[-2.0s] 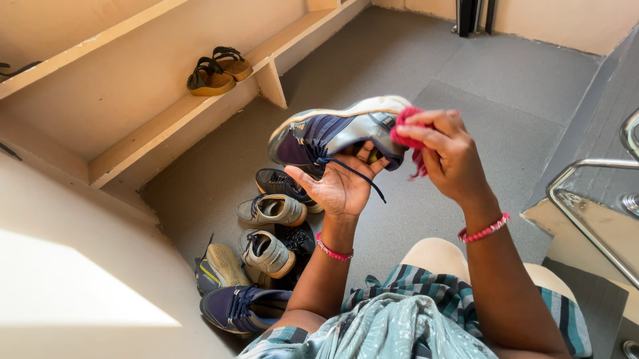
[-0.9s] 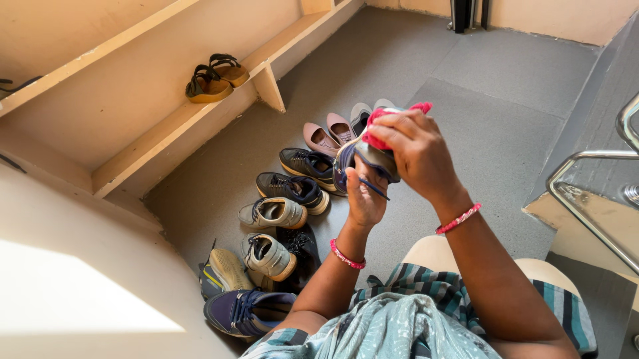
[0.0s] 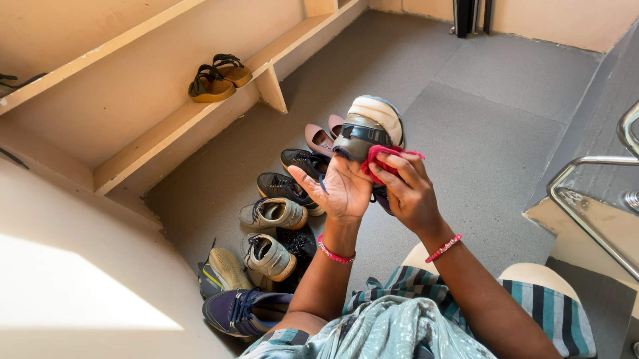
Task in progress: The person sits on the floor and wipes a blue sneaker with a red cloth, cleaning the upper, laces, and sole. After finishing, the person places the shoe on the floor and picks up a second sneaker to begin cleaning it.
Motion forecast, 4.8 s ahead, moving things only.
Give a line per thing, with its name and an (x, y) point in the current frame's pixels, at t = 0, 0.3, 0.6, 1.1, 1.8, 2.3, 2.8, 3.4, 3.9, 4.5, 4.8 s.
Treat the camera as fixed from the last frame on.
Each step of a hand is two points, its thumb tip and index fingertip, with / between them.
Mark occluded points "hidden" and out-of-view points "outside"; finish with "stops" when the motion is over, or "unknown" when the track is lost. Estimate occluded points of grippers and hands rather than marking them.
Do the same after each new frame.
navy and grey sneaker: (367, 132) (364, 128) (356, 125) (357, 124) (349, 127) (350, 131) (349, 130) (362, 139) (349, 139) (372, 135) (372, 133)
red cloth: (381, 160) (381, 140) (388, 149) (384, 159) (383, 171) (384, 174) (389, 167) (412, 146) (411, 133) (420, 149) (425, 150)
left hand: (287, 168)/(352, 127) (284, 165)/(339, 119) (278, 161)/(332, 122) (278, 162)/(328, 124) (268, 167)/(309, 123) (269, 166)/(311, 121) (269, 168)/(312, 123) (352, 144)/(348, 126) (381, 159)/(382, 149) (408, 191)/(400, 188) (404, 178)/(395, 177)
right hand: (381, 174)/(370, 161) (390, 161)/(376, 146) (395, 166)/(383, 150) (380, 178)/(369, 165) (374, 184)/(369, 180) (373, 184)/(372, 180) (386, 176)/(379, 171) (408, 160)/(401, 145) (408, 148)/(397, 135) (426, 148)/(407, 138) (430, 153)/(415, 147)

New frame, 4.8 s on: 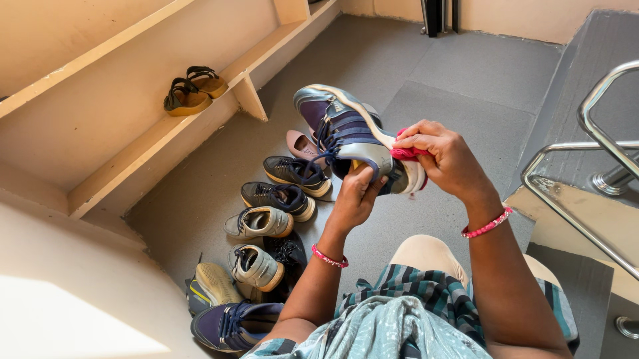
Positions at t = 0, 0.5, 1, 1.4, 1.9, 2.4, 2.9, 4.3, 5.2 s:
navy and grey sneaker: (353, 136) (339, 140) (350, 147) (343, 151) (344, 144) (354, 147) (420, 170) (410, 133) (404, 129)
red cloth: (405, 150) (402, 154) (388, 149) (383, 146) (398, 140) (421, 151) (372, 174) (413, 146) (415, 148)
left hand: (387, 179)/(379, 178) (372, 165)/(371, 165) (338, 156)/(333, 140) (321, 163)/(327, 144) (307, 165)/(315, 149) (311, 168)/(320, 147) (378, 212)/(389, 195) (393, 183)/(379, 159) (380, 183)/(370, 161)
right hand: (411, 153)/(396, 147) (410, 165)/(396, 153) (385, 168)/(377, 155) (383, 160)/(377, 144) (399, 154)/(396, 142) (422, 154)/(420, 147) (467, 164)/(421, 150) (412, 167)/(405, 151) (418, 164)/(408, 152)

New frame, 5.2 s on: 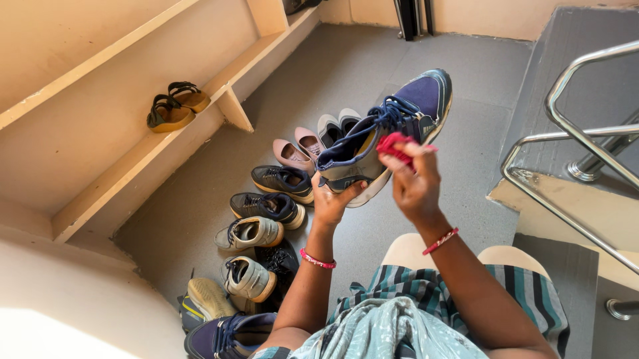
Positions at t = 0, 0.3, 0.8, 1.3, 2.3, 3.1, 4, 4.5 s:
navy and grey sneaker: (384, 132) (397, 142) (404, 164) (404, 173) (403, 143) (396, 139) (393, 132) (393, 135)
red cloth: (396, 149) (439, 129) (451, 120) (424, 135) (385, 157) (389, 163) (384, 167) (402, 156)
left hand: (365, 185)/(354, 164) (372, 197)/(353, 155) (375, 211)/(379, 170) (376, 190)/(399, 176) (364, 180)/(368, 161) (362, 179)/(361, 155) (363, 174)/(346, 160) (361, 185)/(359, 167)
right hand: (401, 164)/(389, 153) (443, 139)/(434, 123) (448, 130)/(442, 118) (419, 147)/(414, 135) (389, 179)/(380, 169) (388, 179)/(377, 172) (397, 179)/(382, 168) (407, 166)/(394, 151)

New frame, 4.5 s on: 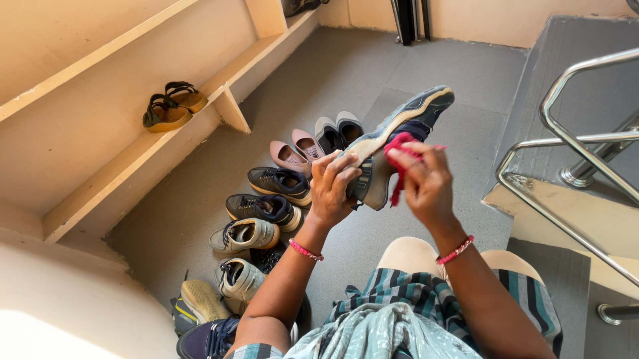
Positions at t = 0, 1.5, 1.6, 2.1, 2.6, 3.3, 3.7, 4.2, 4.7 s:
navy and grey sneaker: (391, 135) (386, 142) (381, 144) (381, 146) (382, 152) (383, 153) (384, 159) (381, 147) (367, 134)
red cloth: (400, 156) (407, 140) (413, 143) (408, 140) (401, 130) (445, 123) (443, 116) (435, 123) (394, 175)
left hand: (359, 184)/(358, 166) (360, 184)/(356, 167) (356, 183)/(353, 167) (359, 185)/(354, 167) (362, 186)/(360, 169) (361, 192)/(350, 175) (359, 193)/(350, 178) (350, 186)/(335, 170) (351, 178)/(324, 165)
right hand: (405, 166)/(392, 151) (413, 157)/(399, 144) (418, 154)/(404, 142) (411, 152)/(400, 142) (407, 148)/(395, 137) (446, 132)/(434, 117) (448, 124)/(437, 107) (437, 131)/(437, 110) (399, 166)/(397, 158)

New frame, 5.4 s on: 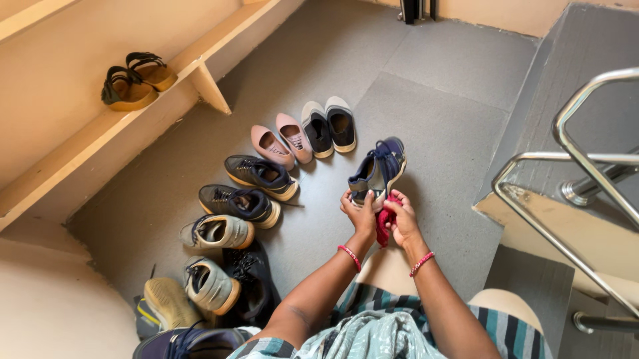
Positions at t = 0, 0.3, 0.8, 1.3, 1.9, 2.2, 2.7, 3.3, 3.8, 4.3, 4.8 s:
navy and grey sneaker: (377, 172) (382, 132) (376, 83) (375, 79) (381, 80) (382, 78) (403, 115) stops
red cloth: (385, 219) (390, 190) (387, 151) (398, 134) (406, 139) (408, 138) (404, 146) (385, 155) (330, 176) (296, 206) (312, 236)
left hand: (371, 190)/(352, 188) (378, 176)/(359, 170) (373, 157)/(361, 136) (375, 153)/(368, 133) (381, 153)/(382, 130) (381, 153)/(387, 130) (380, 150)/(382, 135) (376, 176)/(373, 157) (345, 192)/(341, 189) (295, 224)/(287, 217) (248, 286)/(249, 276)
right hand: (387, 199)/(391, 190) (377, 195)/(389, 171) (369, 168)/(387, 139) (374, 154)/(394, 130) (391, 148)/(407, 126) (398, 142)/(412, 125) (397, 145)/(415, 132) (385, 143)/(391, 135) (335, 163)/(329, 157) (302, 198)/(293, 193) (310, 225)/(301, 220)

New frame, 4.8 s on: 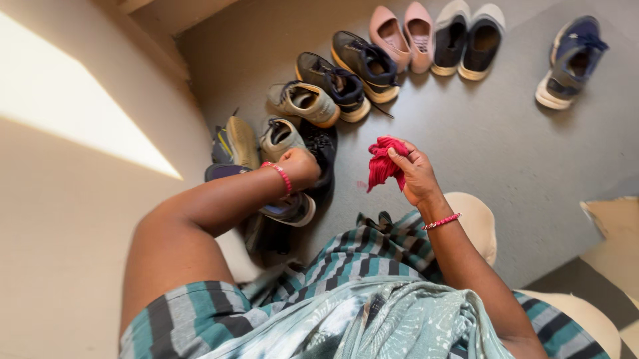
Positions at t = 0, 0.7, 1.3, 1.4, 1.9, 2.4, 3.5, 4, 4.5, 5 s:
navy and grey sneaker: (262, 194) (364, 139) (544, 123) (520, 124) (509, 126) (477, 122) (569, 79) (519, 78) (508, 72) (506, 76)
red cloth: (385, 162) (387, 190) hidden hidden hidden (556, 164) (590, 120) (560, 127) (564, 130) (553, 133)
left hand: (297, 183)/(301, 175) (385, 99)/(379, 103) (549, 152)/(516, 155) (539, 159)/(494, 167) (518, 174)/(504, 173) (484, 109)/(493, 111) (459, 58)/(599, 68) (411, 78)/(535, 70) (401, 80)/(515, 59) (401, 84)/(510, 59)
right hand: (391, 149)/(382, 141) (432, 157)/(392, 153) (578, 170)/(535, 138) (564, 166)/(522, 142) (576, 163)/(532, 136) (602, 162)/(599, 151) (560, 142)/(573, 125) (530, 145)/(535, 131) (537, 143)/(549, 124) (539, 139)/(553, 122)

